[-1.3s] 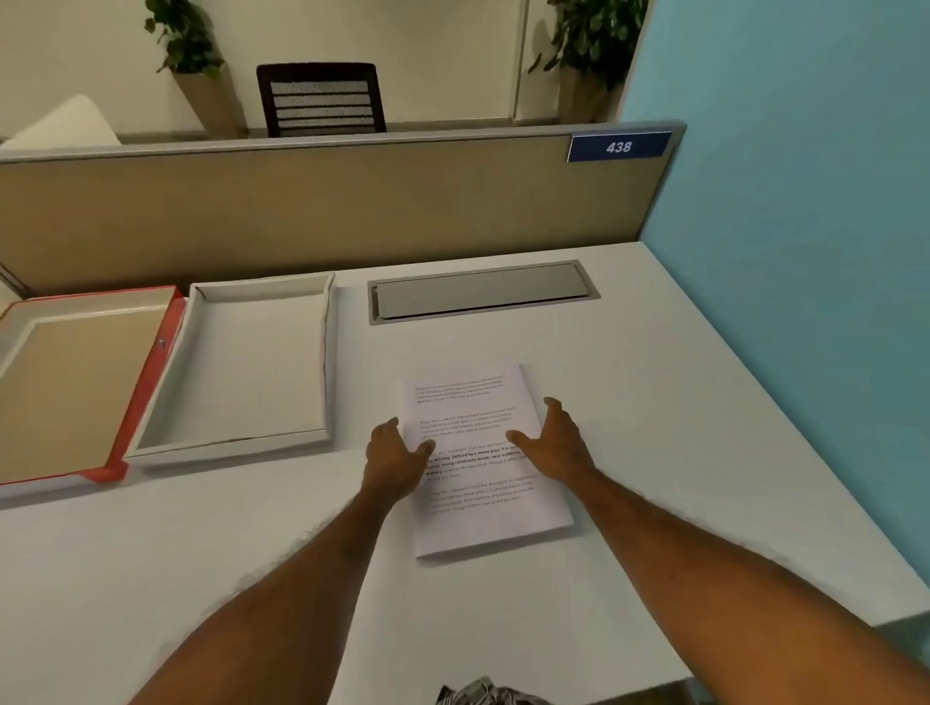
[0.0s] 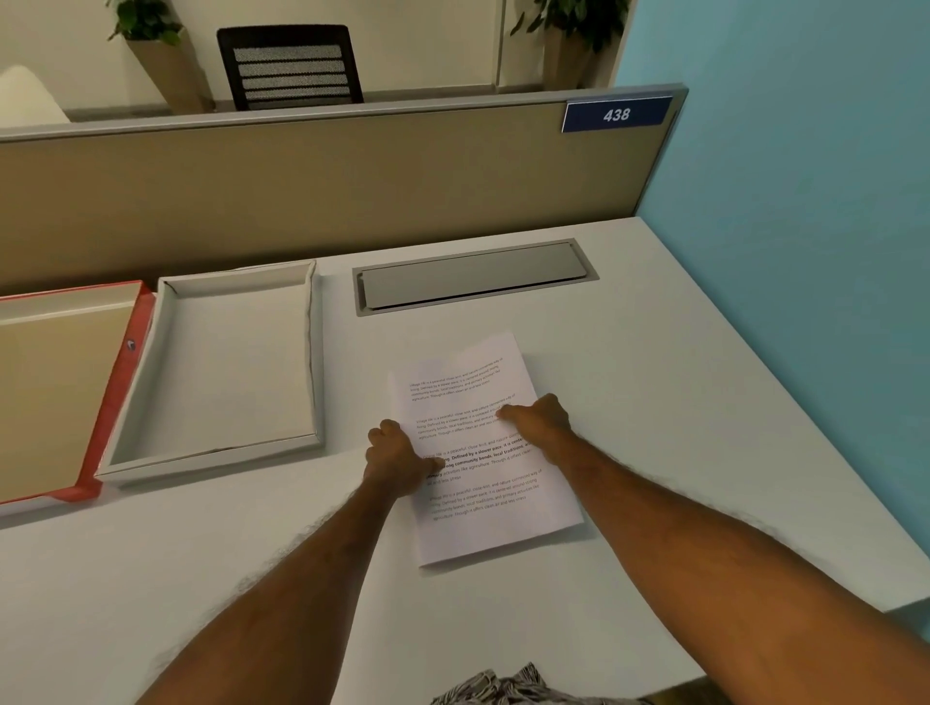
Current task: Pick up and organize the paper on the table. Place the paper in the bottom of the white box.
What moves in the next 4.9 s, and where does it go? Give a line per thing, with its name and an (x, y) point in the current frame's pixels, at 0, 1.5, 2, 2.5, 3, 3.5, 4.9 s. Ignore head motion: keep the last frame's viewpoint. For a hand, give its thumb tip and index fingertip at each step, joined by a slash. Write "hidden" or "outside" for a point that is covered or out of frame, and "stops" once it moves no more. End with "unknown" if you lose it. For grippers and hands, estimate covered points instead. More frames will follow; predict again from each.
stack of printed paper: (477, 449) (471, 384) (477, 400) (472, 401) (468, 401) (456, 368) (214, 357)
left hand: (443, 462)/(395, 431) (418, 389)/(393, 376) (376, 309)/(403, 330) (411, 374)/(393, 355) (408, 398)/(391, 378) (399, 386)/(388, 383) (151, 345)/(147, 362)
right hand: (497, 415)/(526, 412) (523, 375)/(543, 359) (567, 293)/(550, 314) (532, 373)/(546, 356) (518, 400)/(536, 375) (504, 369)/(517, 360) (246, 335)/(271, 333)

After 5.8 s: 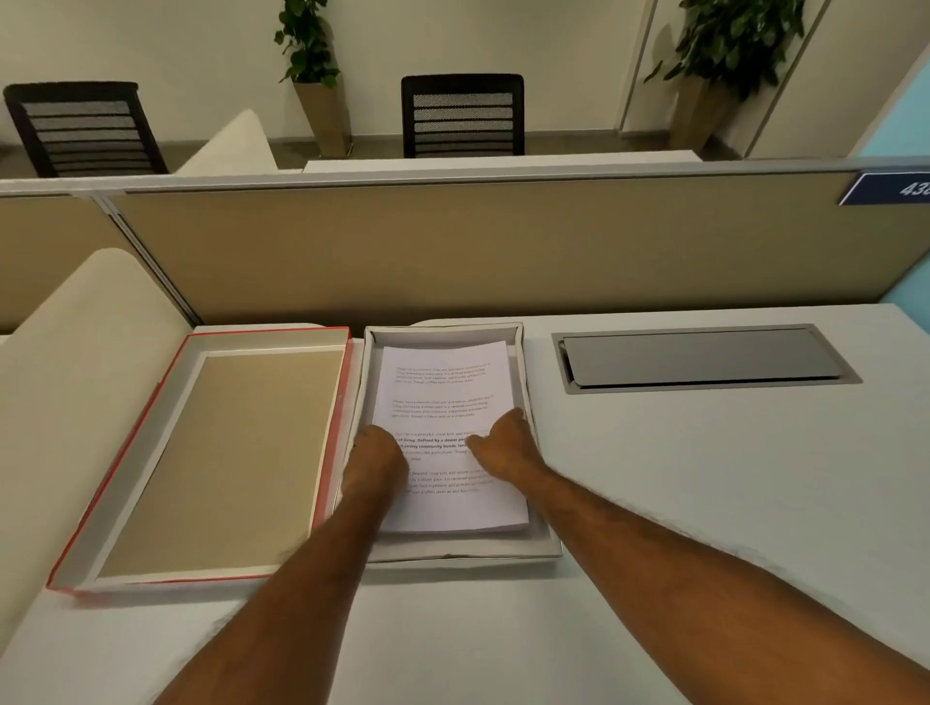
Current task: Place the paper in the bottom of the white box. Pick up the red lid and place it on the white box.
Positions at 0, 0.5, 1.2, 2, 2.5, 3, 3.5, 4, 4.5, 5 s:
stack of printed paper: (446, 432) (436, 460) (436, 460) (436, 460) (436, 460) (436, 460) (436, 460) (436, 460) hidden hidden
red box lid: (225, 451) (225, 451) (225, 451) (232, 446) (191, 404) (322, 353) (384, 386) (434, 394) (441, 421) (442, 439)
left hand: (383, 450)/(372, 441) (439, 470)/(395, 423) (229, 519)/(163, 492) (190, 543)/(142, 578) (208, 506)/(141, 495) (282, 531)/(235, 469) (208, 476)/(252, 463) (322, 449)/(306, 423) (343, 487)/(330, 458) (362, 531)/(334, 485)
right hand: (467, 442)/(502, 419) (457, 464)/(505, 413) (283, 538)/(310, 464) (266, 564)/(290, 564) (245, 542)/(276, 507) (277, 307)/(323, 320) (480, 405)/(480, 395) (542, 422)/(535, 408) (527, 476)/(529, 443) (523, 504)/(548, 464)

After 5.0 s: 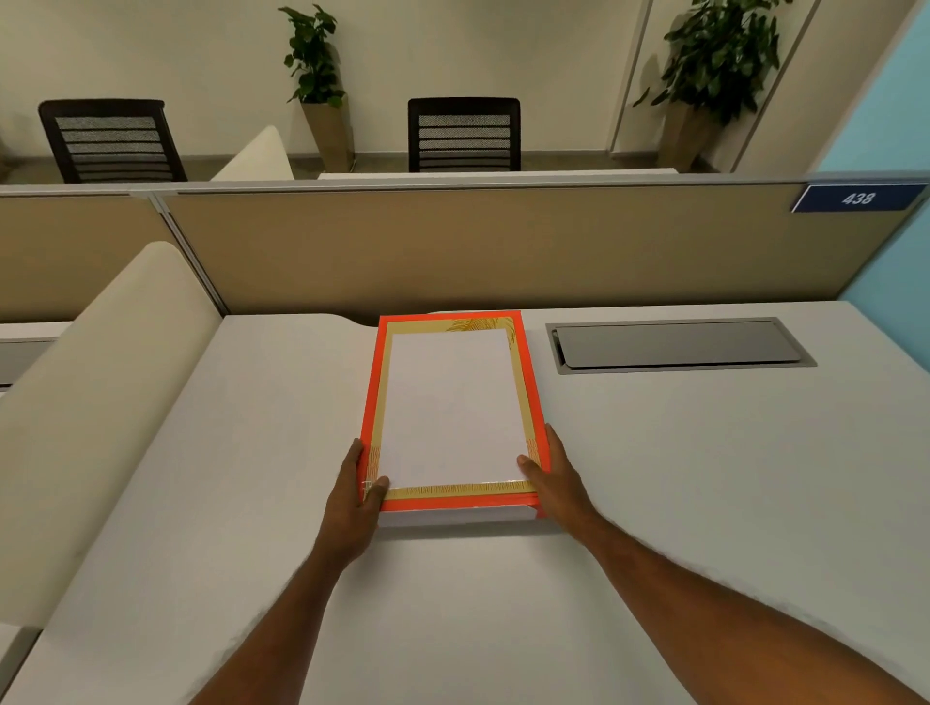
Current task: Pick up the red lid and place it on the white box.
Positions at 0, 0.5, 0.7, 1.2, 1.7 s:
left hand: (383, 478)/(358, 441) (388, 451)/(365, 422) (413, 410)/(399, 390) (427, 385)/(410, 359) (432, 423)/(416, 388)
right hand: (520, 456)/(542, 426) (513, 437)/(539, 405) (491, 398)/(505, 370) (482, 373)/(499, 352) (486, 424)/(503, 389)

